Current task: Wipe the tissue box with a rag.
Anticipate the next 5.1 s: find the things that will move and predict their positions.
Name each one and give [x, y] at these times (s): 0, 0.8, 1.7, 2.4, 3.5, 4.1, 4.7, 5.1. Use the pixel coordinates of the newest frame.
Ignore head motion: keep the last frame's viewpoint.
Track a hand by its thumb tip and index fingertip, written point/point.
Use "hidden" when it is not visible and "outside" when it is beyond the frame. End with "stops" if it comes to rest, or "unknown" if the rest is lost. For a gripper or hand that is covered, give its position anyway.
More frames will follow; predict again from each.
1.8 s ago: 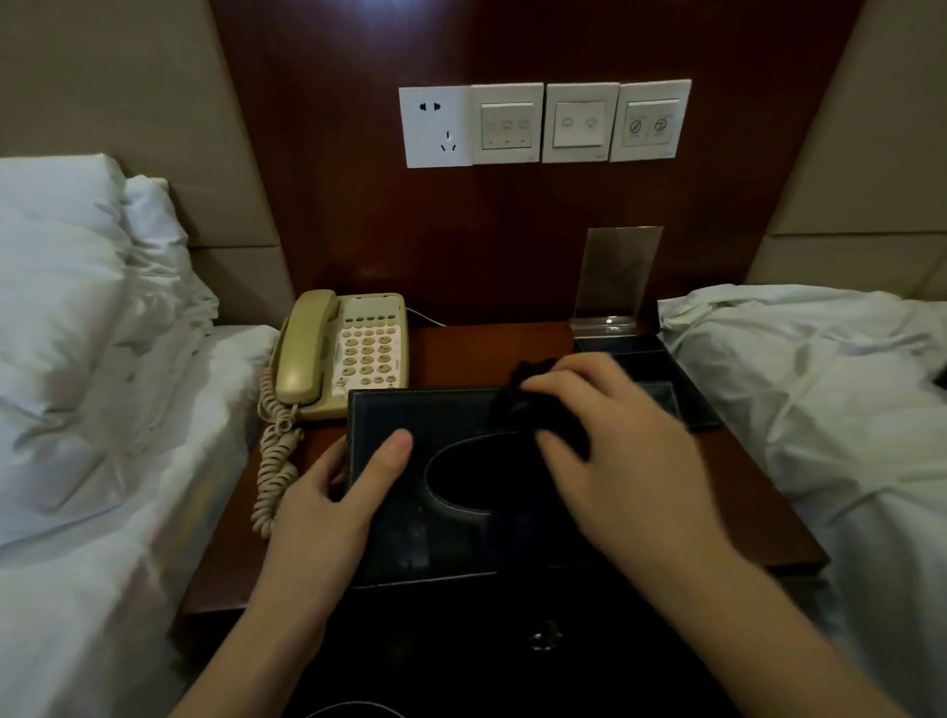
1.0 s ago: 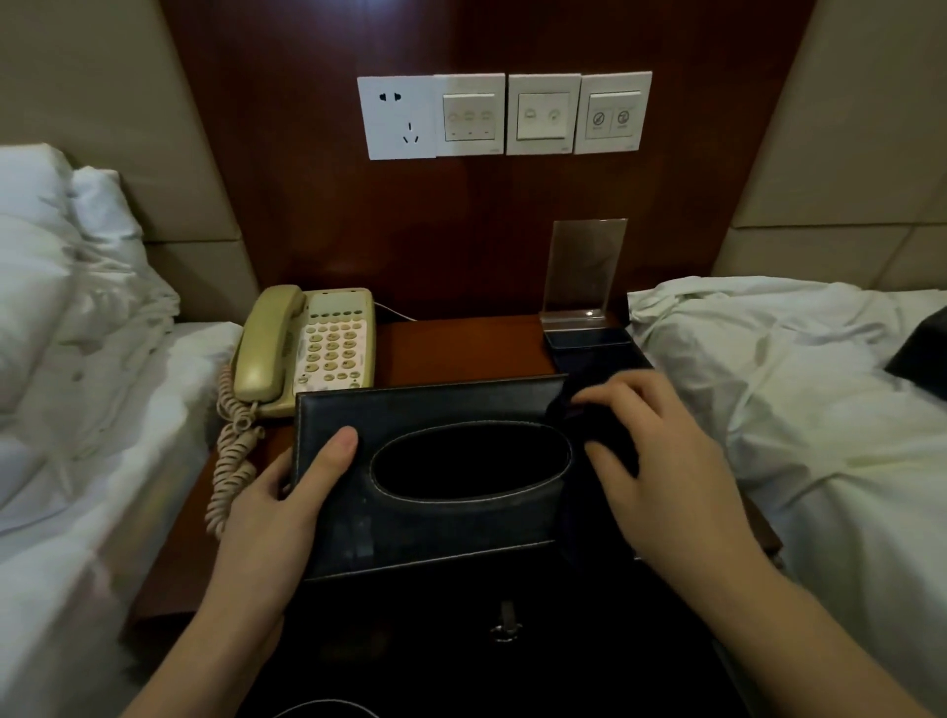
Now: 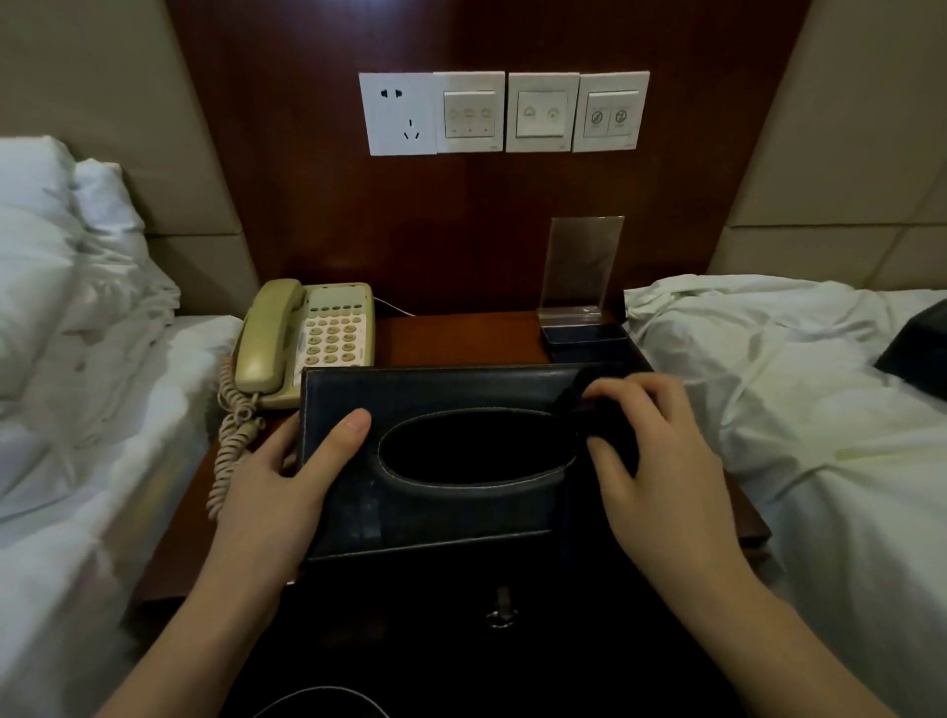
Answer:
dark rag: [604, 422] [636, 454] [603, 489] [479, 523] [337, 455] [326, 540] [472, 532] [464, 538]
left hand: [356, 420]/[352, 402] [341, 407]/[360, 417] [336, 419]/[362, 425] [329, 418]/[361, 428] [299, 423]/[342, 418] [315, 415]/[340, 434] [341, 444]/[335, 430] [346, 438]/[356, 434]
right hand: [589, 436]/[586, 391] [611, 471]/[629, 417] [588, 516]/[592, 464] [465, 577]/[465, 505] [309, 485]/[301, 428] [304, 601]/[279, 528] [460, 563]/[442, 504] [457, 578]/[442, 521]

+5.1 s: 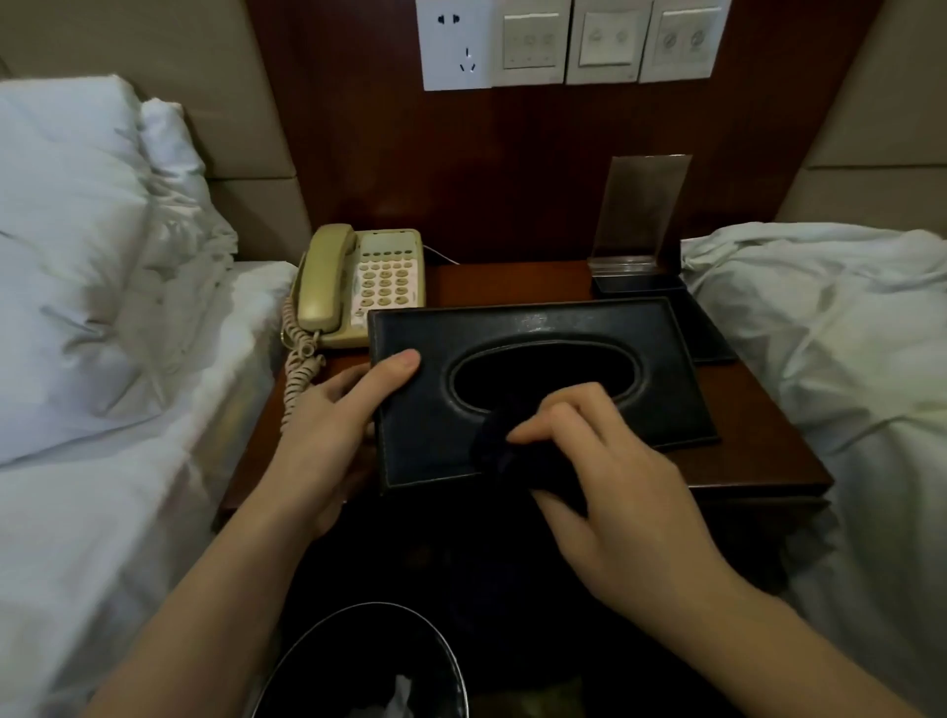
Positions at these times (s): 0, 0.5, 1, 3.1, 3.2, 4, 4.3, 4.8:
black leather tissue box: [542, 385] [533, 382] [531, 384] [443, 417] [441, 412] [450, 410] [452, 405] [448, 412]
dark rag: [533, 459] [617, 415] [616, 418] [473, 288] [473, 320] [477, 287] [533, 240] [467, 325]
left hand: [418, 362]/[420, 366] [431, 366]/[426, 374] [589, 426]/[568, 384] [394, 360]/[426, 354] [407, 361]/[426, 352] [442, 378]/[486, 389] [451, 370]/[462, 421] [401, 327]/[451, 358]
right hand: [525, 496]/[514, 441] [595, 454]/[590, 405] [587, 461]/[593, 410] [434, 318]/[427, 275] [407, 334]/[415, 306] [414, 289]/[431, 269] [487, 218]/[502, 201] [418, 323]/[430, 297]

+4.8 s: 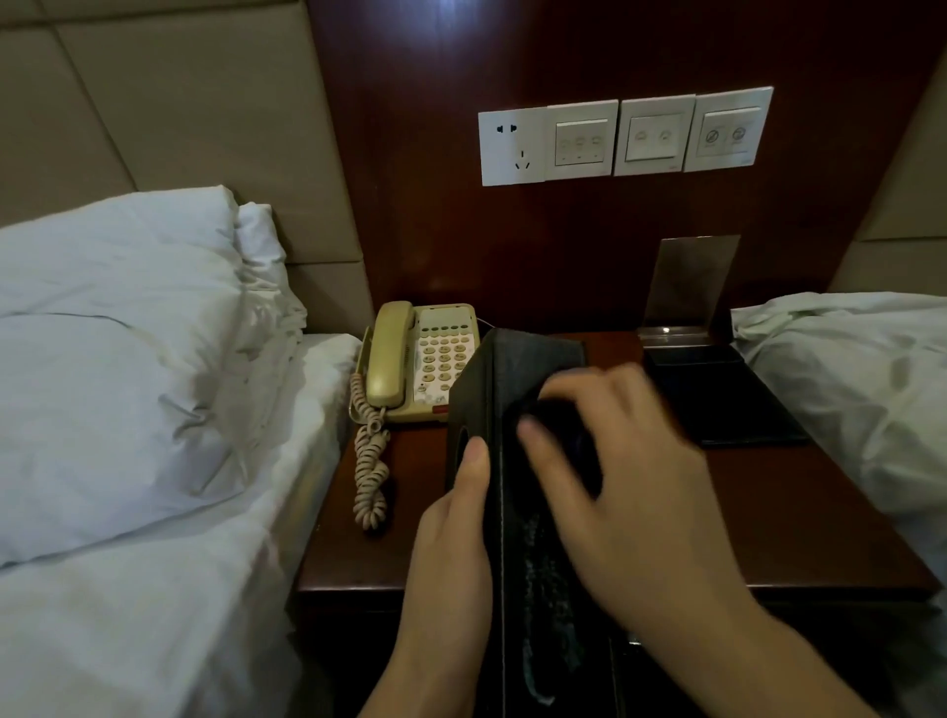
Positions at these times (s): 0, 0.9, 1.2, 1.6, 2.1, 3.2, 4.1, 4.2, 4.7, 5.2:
black leather tissue box: [533, 511] [533, 516] [542, 523] [548, 524] [539, 514] [538, 542] [538, 531] [534, 533] [535, 544] [543, 523]
dark rag: [562, 437] [543, 517] [596, 462] [617, 465] [605, 487] [595, 600] [588, 680] outside [612, 602] [631, 637]
left hand: [492, 431]/[528, 450] [496, 440]/[568, 507] [496, 438]/[570, 478] [513, 449]/[579, 468] [509, 514]/[535, 515] [489, 526]/[547, 525] [486, 516]/[540, 523] [475, 509]/[527, 522] [521, 585]/[496, 495] [525, 553]/[502, 472]
right hand: [517, 435]/[524, 407] [492, 541]/[496, 503] [545, 475]/[548, 443] [573, 462]/[574, 434] [561, 492]/[562, 455] [544, 614]/[550, 571] [523, 707]/[528, 647] outside [572, 601]/[569, 555] [580, 632]/[571, 594]

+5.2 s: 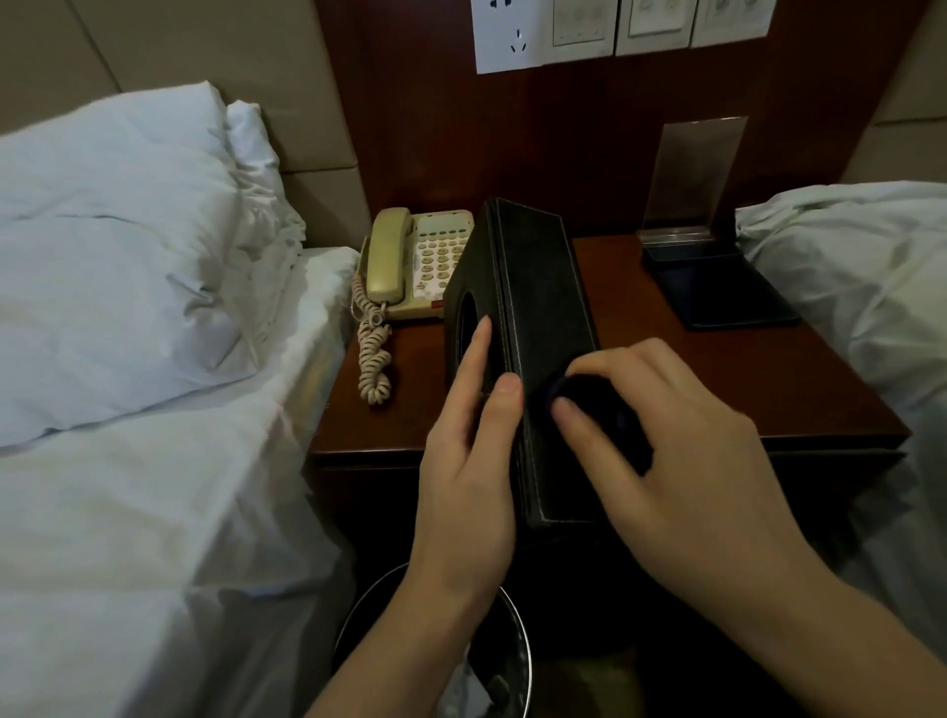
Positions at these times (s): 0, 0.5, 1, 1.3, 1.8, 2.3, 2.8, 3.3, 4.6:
black leather tissue box: [528, 355] [522, 357] [516, 356] [518, 350] [521, 347] [513, 346] [517, 358] [575, 317] [569, 267]
dark rag: [599, 415] [568, 471] [550, 495] [552, 478] [566, 476] [632, 428] [702, 324] [882, 116] [678, 70]
left hand: [511, 377]/[491, 316] [504, 355]/[486, 304] [498, 355]/[477, 304] [494, 354]/[479, 301] [494, 352]/[480, 301] [483, 340]/[469, 296] [549, 382]/[538, 348] [619, 309]/[563, 392] [578, 145]/[535, 289]
right hand: [553, 409]/[549, 390] [516, 477]/[504, 437] [501, 507]/[494, 462] [505, 495]/[498, 452] [520, 485]/[512, 445] [590, 423]/[581, 400] [671, 299]/[680, 272] [884, 56]/[861, 21] [616, 70]/[611, 27]

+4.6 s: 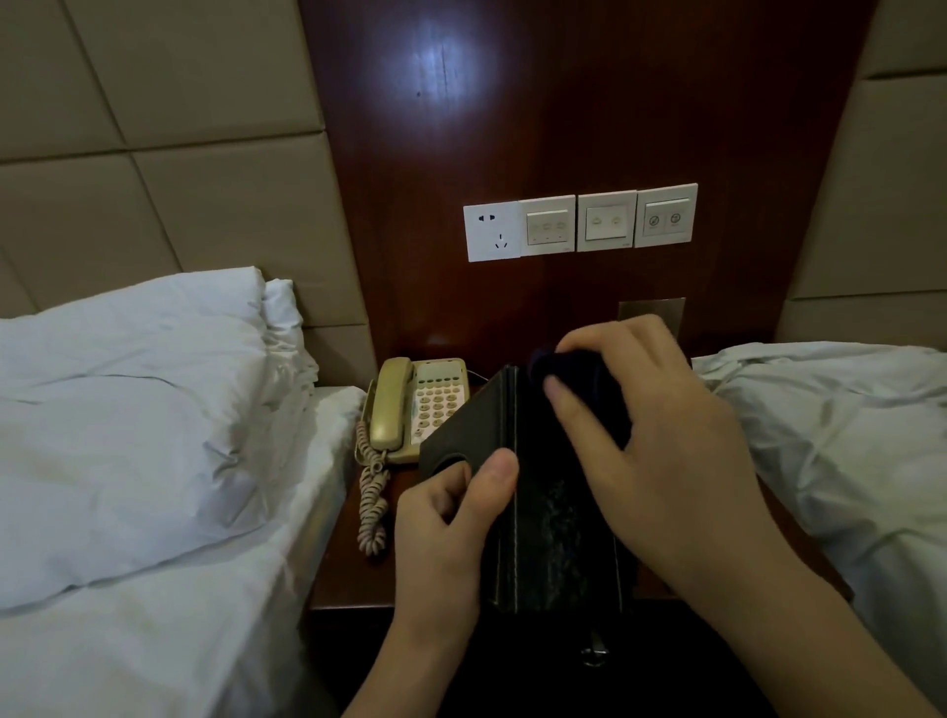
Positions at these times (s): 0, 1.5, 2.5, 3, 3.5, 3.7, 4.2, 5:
black leather tissue box: [525, 496] [490, 440] [478, 473] [515, 577] [519, 595] [513, 588] [505, 594] [500, 576]
dark rag: [583, 391] [594, 454] [629, 451] [585, 455] [587, 466] [507, 511] [544, 494] [512, 539]
left hand: [518, 455]/[507, 487] [496, 397]/[512, 446] [468, 425]/[489, 450] [505, 476]/[544, 481] [504, 502]/[548, 526] [485, 496]/[533, 518] [483, 474]/[526, 496] [466, 444]/[509, 465]
right hand: [544, 392]/[542, 356] [559, 433]/[562, 413] [614, 394]/[615, 376] [556, 445]/[559, 415] [568, 453]/[567, 428] [491, 516]/[485, 484] [517, 496]/[506, 463] [485, 548]/[473, 511]

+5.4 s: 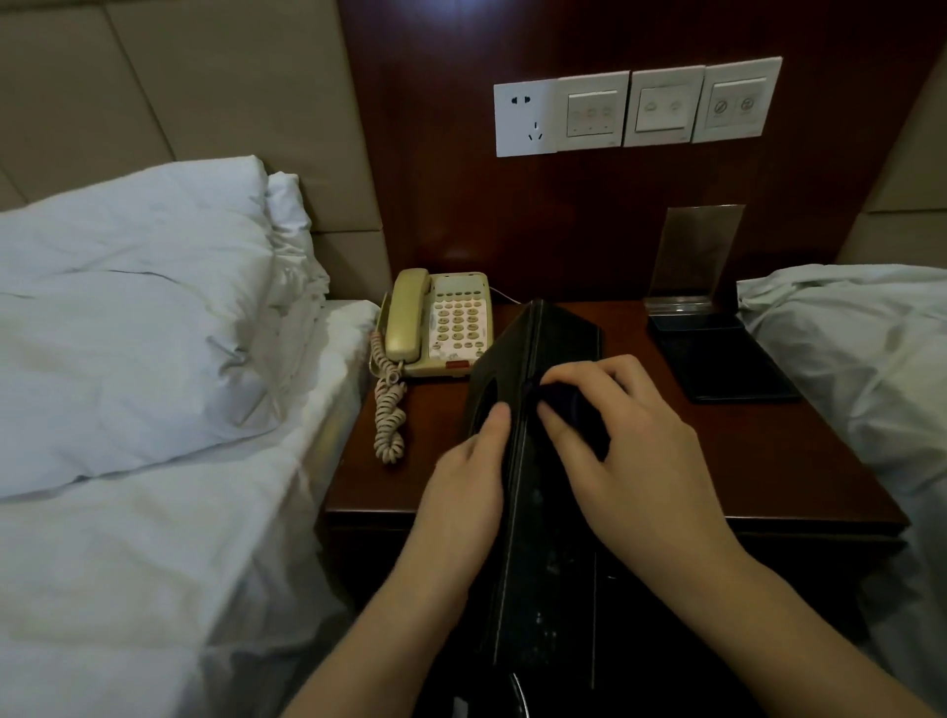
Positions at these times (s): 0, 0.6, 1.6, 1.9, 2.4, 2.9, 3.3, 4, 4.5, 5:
black leather tissue box: [533, 474] [545, 450] [491, 413] [485, 410] [491, 406] [507, 400] [504, 399] [468, 358] [464, 346] [474, 357]
dark rag: [570, 415] [602, 391] [530, 472] [522, 498] [529, 489] [554, 448] [558, 456] [590, 462] [584, 468] [627, 428]
left hand: [510, 393]/[544, 434] [512, 382]/[566, 396] [462, 366]/[515, 379] [451, 356]/[502, 375] [456, 348]/[503, 374] [474, 347]/[507, 365] [492, 433]/[516, 430] [469, 363]/[492, 375] [466, 350]/[487, 366] [479, 338]/[495, 372]
right hand: [538, 415]/[531, 374] [568, 404]/[569, 372] [495, 495]/[477, 445] [486, 526]/[464, 477] [490, 514]/[473, 467] [515, 466]/[499, 419] [523, 473]/[505, 423] [549, 477]/[529, 426] [529, 479]/[516, 438] [583, 425]/[593, 376]

